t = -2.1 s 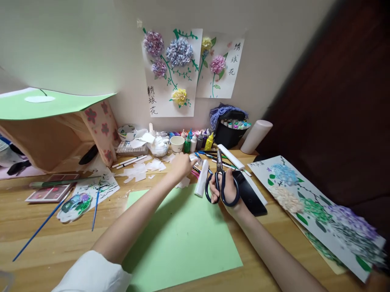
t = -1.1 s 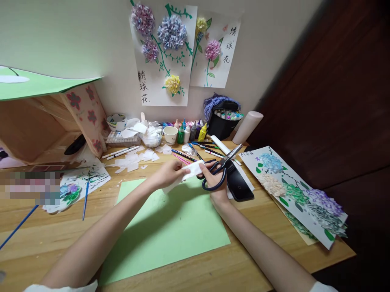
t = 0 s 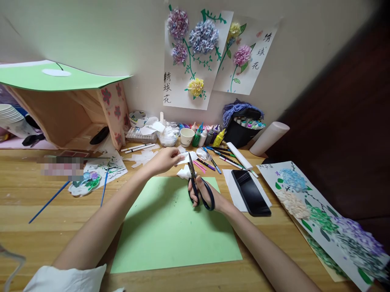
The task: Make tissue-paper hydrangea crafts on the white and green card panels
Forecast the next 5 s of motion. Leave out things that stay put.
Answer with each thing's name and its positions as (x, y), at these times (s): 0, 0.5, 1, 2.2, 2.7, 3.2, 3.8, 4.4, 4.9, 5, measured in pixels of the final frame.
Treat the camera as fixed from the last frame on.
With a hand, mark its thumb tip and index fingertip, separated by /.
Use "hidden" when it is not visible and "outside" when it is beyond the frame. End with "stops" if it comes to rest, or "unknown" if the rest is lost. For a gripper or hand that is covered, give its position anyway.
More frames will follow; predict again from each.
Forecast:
black-handled scissors: (196, 183) (198, 184) (198, 185) (199, 185) (197, 187) (196, 188) (196, 187) (200, 182) (211, 174) (207, 177)
folded white tissue strip: (187, 157) (187, 158) (186, 162) (179, 150) (188, 157) (188, 158) (183, 161) (182, 162) (192, 166) (189, 159)
left hand: (186, 157)/(177, 163) (188, 157)/(177, 163) (192, 161)/(178, 165) (178, 150)/(169, 157) (186, 158)/(176, 164) (188, 158)/(176, 163) (190, 161)/(176, 165) (189, 161)/(176, 168) (191, 164)/(180, 167) (187, 158)/(176, 162)
right hand: (197, 175)/(190, 190) (196, 182)/(194, 192) (199, 182)/(194, 192) (205, 176)/(191, 191) (200, 181)/(191, 195) (194, 186)/(192, 195) (196, 187)/(192, 195) (197, 176)/(191, 189) (205, 171)/(199, 177) (207, 170)/(195, 180)

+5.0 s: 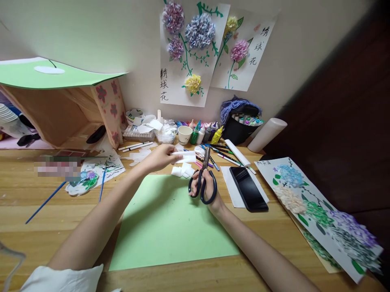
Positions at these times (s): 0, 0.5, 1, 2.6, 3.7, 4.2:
black-handled scissors: (204, 174) (192, 186) (192, 185) hidden (200, 166) (200, 166)
left hand: (184, 156)/(174, 160) (188, 155)/(177, 160) (188, 154)/(179, 161) (175, 151)/(174, 150) (165, 174)/(165, 173) (165, 174)/(168, 177)
right hand: (204, 168)/(193, 178) (195, 181)/(185, 193) (189, 185)/(187, 193) unknown

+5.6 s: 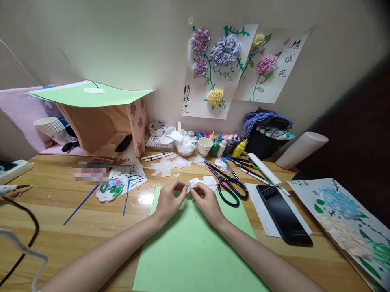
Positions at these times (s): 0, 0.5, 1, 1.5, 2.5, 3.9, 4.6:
left hand: (187, 187)/(187, 188) (172, 177)/(173, 177) (184, 184)/(184, 178) (184, 185)/(186, 180) (189, 188)/(188, 190) stops
right hand: (190, 190)/(191, 193) (193, 188)/(196, 194) (192, 188)/(192, 192) (191, 188)/(192, 192) (193, 187)/(194, 185) (194, 189)/(192, 189) (192, 191)/(189, 190)

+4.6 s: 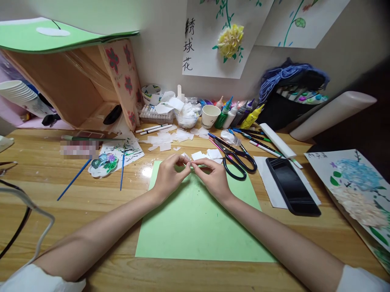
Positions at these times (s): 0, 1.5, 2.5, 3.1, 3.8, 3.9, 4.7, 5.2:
small white tissue square: (191, 165) (204, 155) (197, 175) (196, 174) (196, 174) (196, 174) hidden hidden
layered white tissue square: hidden hidden (197, 157) (197, 156) (193, 163) stops
left hand: (190, 164)/(189, 164) (182, 160)/(180, 165) (181, 155)/(180, 153) (194, 168)/(192, 165) (187, 160)/(185, 165) (187, 160)/(184, 163) (188, 164)/(189, 164) (189, 164)/(188, 165)
right hand: (194, 165)/(190, 164) (208, 153)/(209, 156) (195, 173)/(196, 171) (202, 156)/(204, 158) (197, 162)/(195, 161) (196, 162)/(196, 166) (193, 166)/(190, 172) (193, 165)/(191, 172)

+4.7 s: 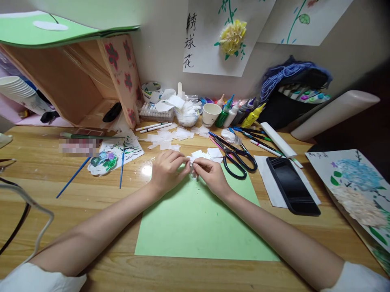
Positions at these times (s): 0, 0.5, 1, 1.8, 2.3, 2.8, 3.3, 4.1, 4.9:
left hand: (188, 163)/(189, 162) (189, 163)/(188, 163) (193, 168)/(193, 163) (189, 163)/(192, 162) (166, 143)/(168, 142) (190, 165)/(194, 162) stops

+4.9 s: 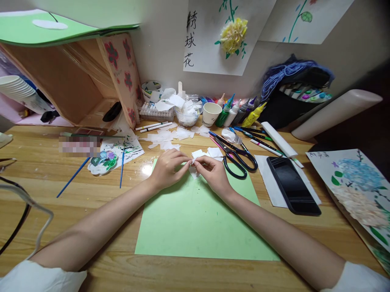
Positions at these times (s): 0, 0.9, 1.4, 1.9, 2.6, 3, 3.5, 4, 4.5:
layered white tissue square: (193, 163) (192, 164) (192, 164) (192, 164) (193, 159) (195, 159) (196, 174) hidden hidden
left hand: (191, 164)/(193, 163) (191, 166)/(193, 164) (190, 165)/(190, 163) (190, 165)/(190, 166) (170, 146)/(170, 150) (188, 162)/(189, 150) (172, 147)/(168, 144) (185, 159)/(183, 162) (189, 163)/(185, 163)
right hand: (195, 163)/(192, 165) (193, 164)/(191, 167) (194, 164)/(193, 167) (192, 165)/(190, 169) (196, 162)/(196, 167) (197, 160)/(195, 164) (194, 176)/(193, 174) (194, 164)/(193, 166) (193, 162)/(190, 162)

